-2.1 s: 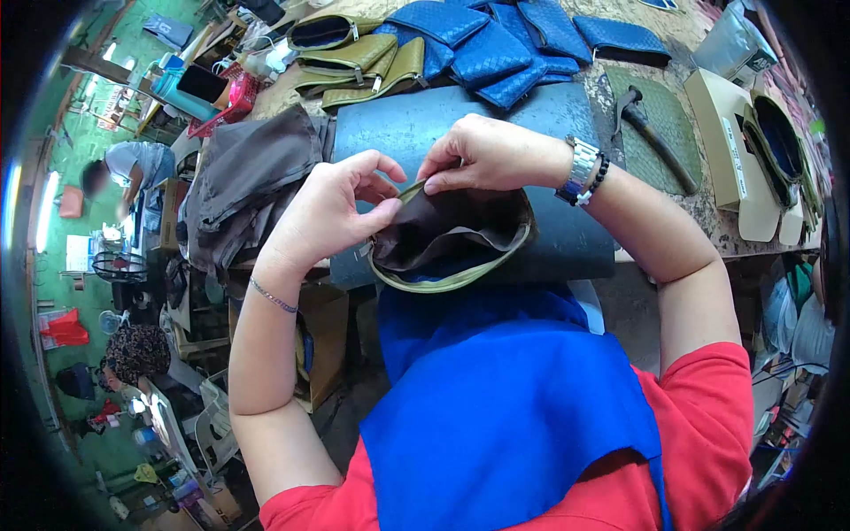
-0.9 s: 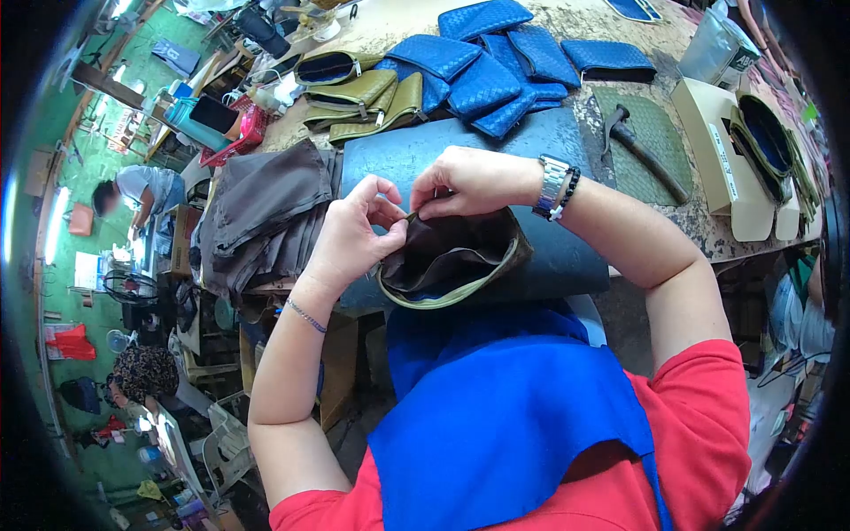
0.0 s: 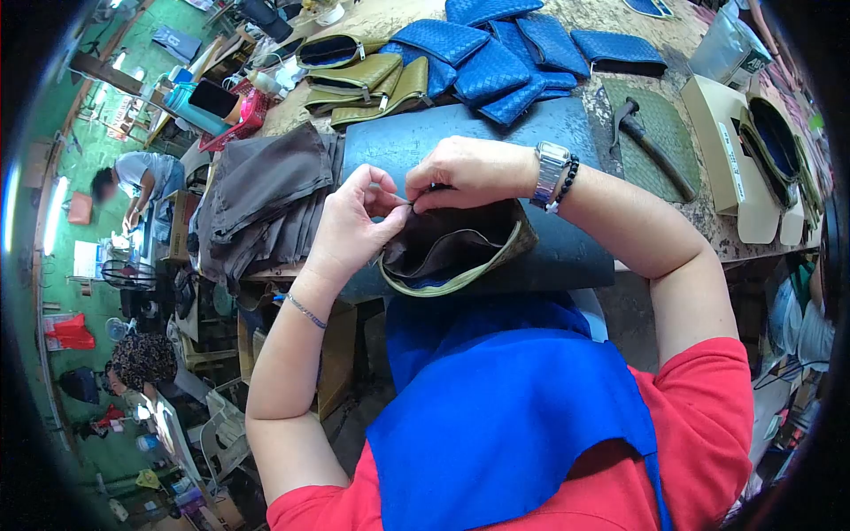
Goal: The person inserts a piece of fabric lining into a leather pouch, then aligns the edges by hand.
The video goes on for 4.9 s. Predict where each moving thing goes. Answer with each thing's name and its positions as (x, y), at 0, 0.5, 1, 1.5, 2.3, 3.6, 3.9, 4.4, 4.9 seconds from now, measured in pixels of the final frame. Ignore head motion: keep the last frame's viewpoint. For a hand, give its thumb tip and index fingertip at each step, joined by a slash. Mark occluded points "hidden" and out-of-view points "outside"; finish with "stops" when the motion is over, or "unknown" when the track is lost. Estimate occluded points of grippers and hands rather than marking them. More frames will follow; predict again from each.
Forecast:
olive leather pouch with brown lining: (457, 246) (456, 247) (454, 244) (458, 243) (457, 248) (435, 236) (435, 237) (442, 232) (446, 237)
left hand: (406, 211)/(390, 194) (397, 220)/(382, 203) (385, 224)/(381, 218) (388, 228)/(380, 226) (383, 226)/(370, 205) (408, 233)/(400, 184) (394, 223)/(391, 179) (399, 223)/(390, 174) (402, 228)/(391, 177)
right hand: (425, 211)/(423, 201) (415, 218)/(414, 208) (409, 213)/(400, 204) (409, 211)/(400, 202) (404, 220)/(396, 212) (433, 217)/(427, 187) (433, 226)/(438, 209) (441, 201)/(450, 195) (444, 199)/(450, 193)

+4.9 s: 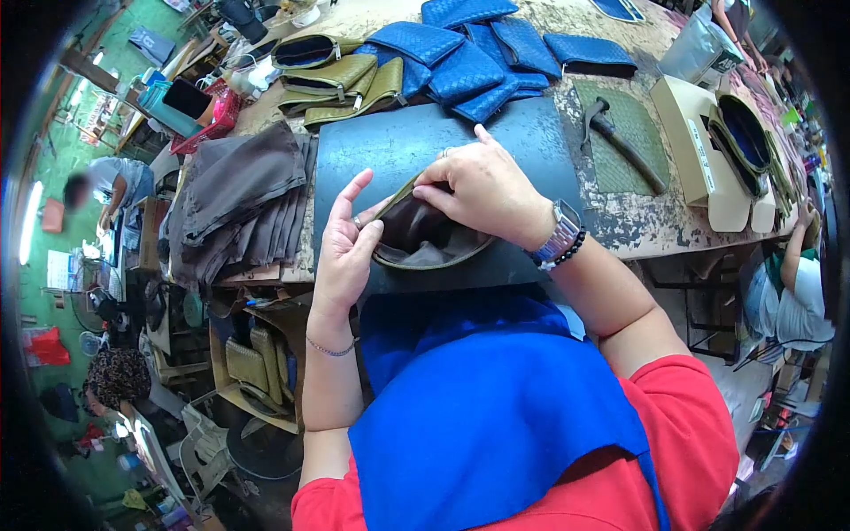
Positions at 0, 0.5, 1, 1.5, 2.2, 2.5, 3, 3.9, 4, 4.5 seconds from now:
olive leather pouch with brown lining: (425, 231) (429, 235) (434, 233) (437, 228) (440, 223) (440, 215) (442, 212) (419, 208) stops
left hand: (381, 223)/(369, 172) (389, 225)/(378, 174) (410, 199)/(400, 158) (412, 198)/(402, 150) (415, 185)/(413, 153) (422, 181)/(421, 140) (424, 180)/(425, 139) (390, 167)/(389, 136) (392, 167)/(392, 133) (404, 154)/(399, 133)
right hand: (423, 192)/(427, 187) (426, 193)/(428, 187) (444, 194)/(448, 185) (445, 180)/(449, 174) (459, 181)/(468, 172) (459, 166)/(471, 161) (460, 161)/(468, 159) (426, 150)/(436, 142) stops

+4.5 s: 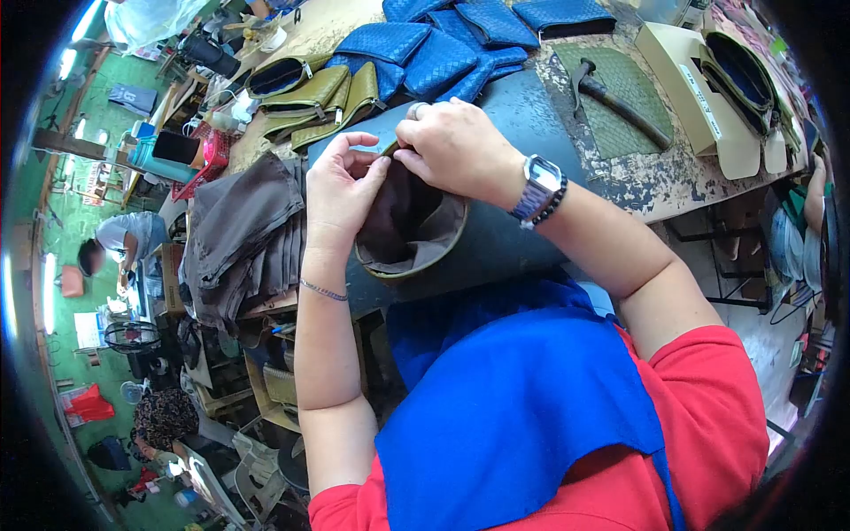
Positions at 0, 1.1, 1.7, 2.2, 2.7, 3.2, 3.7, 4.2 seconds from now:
olive leather pouch with brown lining: (409, 219) (415, 215) (409, 213) (401, 217) (352, 196) (360, 202) (365, 205) (370, 203)
left hand: (387, 163)/(378, 143) (407, 147)/(401, 126) (363, 161)/(364, 146) (359, 144)/(353, 147) (401, 257)/(381, 239) (393, 249)/(377, 240) (398, 254)/(381, 245) (397, 254)/(383, 237)
right hand: (403, 154)/(413, 141) (422, 138)/(428, 125) (394, 145)/(387, 131) (373, 150)/(364, 135) (406, 241)/(387, 227) (406, 239)/(391, 225) (414, 243)/(402, 236) (417, 241)/(406, 224)

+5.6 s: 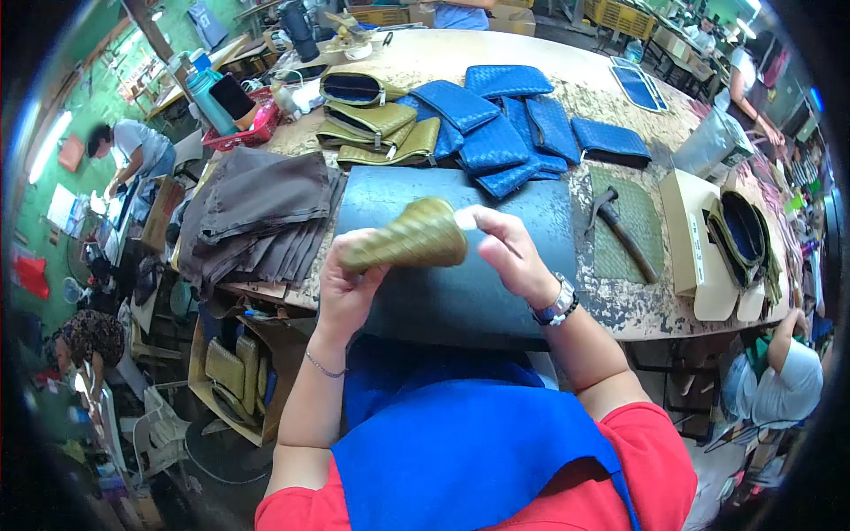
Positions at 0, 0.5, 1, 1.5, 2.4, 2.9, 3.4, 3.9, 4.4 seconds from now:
olive leather pouch with brown lining: (409, 236) (399, 240) (377, 251) (361, 264) (215, 369) stops
olive woven leather pouch: (398, 150) (398, 150) (398, 150) (398, 150) (398, 150) (383, 131) (411, 242) (444, 260) (436, 259)
left hand: (388, 266)/(374, 233) (409, 279)/(398, 243) (387, 285)/(390, 269) (340, 302)/(327, 287) (224, 375)/(208, 375) (212, 328)/(194, 313) (425, 217)/(421, 182) (439, 223)/(418, 195) (412, 201)/(417, 194)
right hand: (471, 240)/(448, 230) (426, 271)/(418, 257) (427, 284)/(436, 279) (425, 249)/(431, 254) (463, 185)/(467, 177) (421, 114)/(426, 113) (436, 171)/(425, 158) (436, 217)/(422, 160) (446, 209)/(427, 187)

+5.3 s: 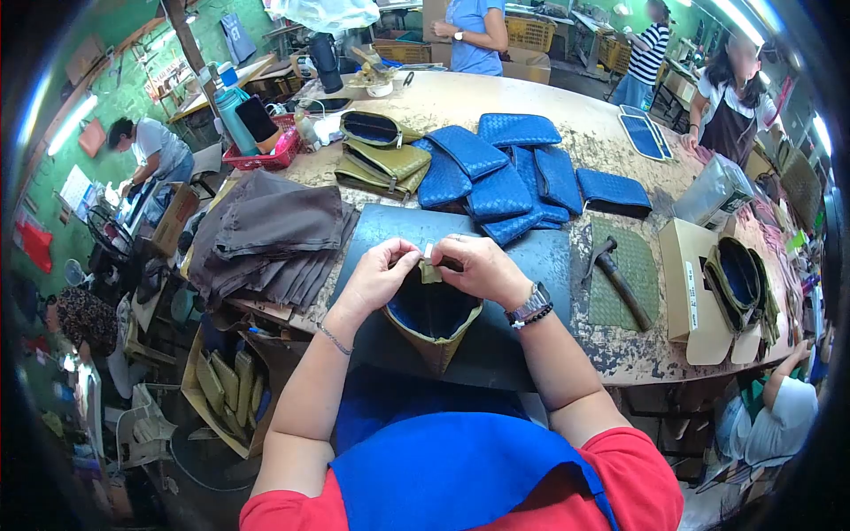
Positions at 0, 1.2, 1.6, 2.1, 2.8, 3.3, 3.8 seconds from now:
olive woven leather pouch: (433, 309) (439, 317) (439, 320) (440, 323) (421, 271) (416, 278) (416, 278)
gray-brown fabric lining: (272, 216) (272, 216) (272, 216) (272, 216) (272, 216) (286, 214) (310, 205)
left hand: (417, 259)/(417, 257) (422, 277)/(421, 256) (415, 275)/(415, 244) (430, 271)/(424, 254) (258, 213)/(235, 197) (256, 225)/(255, 216) (258, 226)/(253, 218)
right hand: (441, 268)/(437, 261) (435, 272)/(444, 247) (429, 276)/(430, 260) (428, 274)/(432, 264) (435, 266)/(443, 230) (299, 224)/(289, 189) (326, 185)/(331, 179)

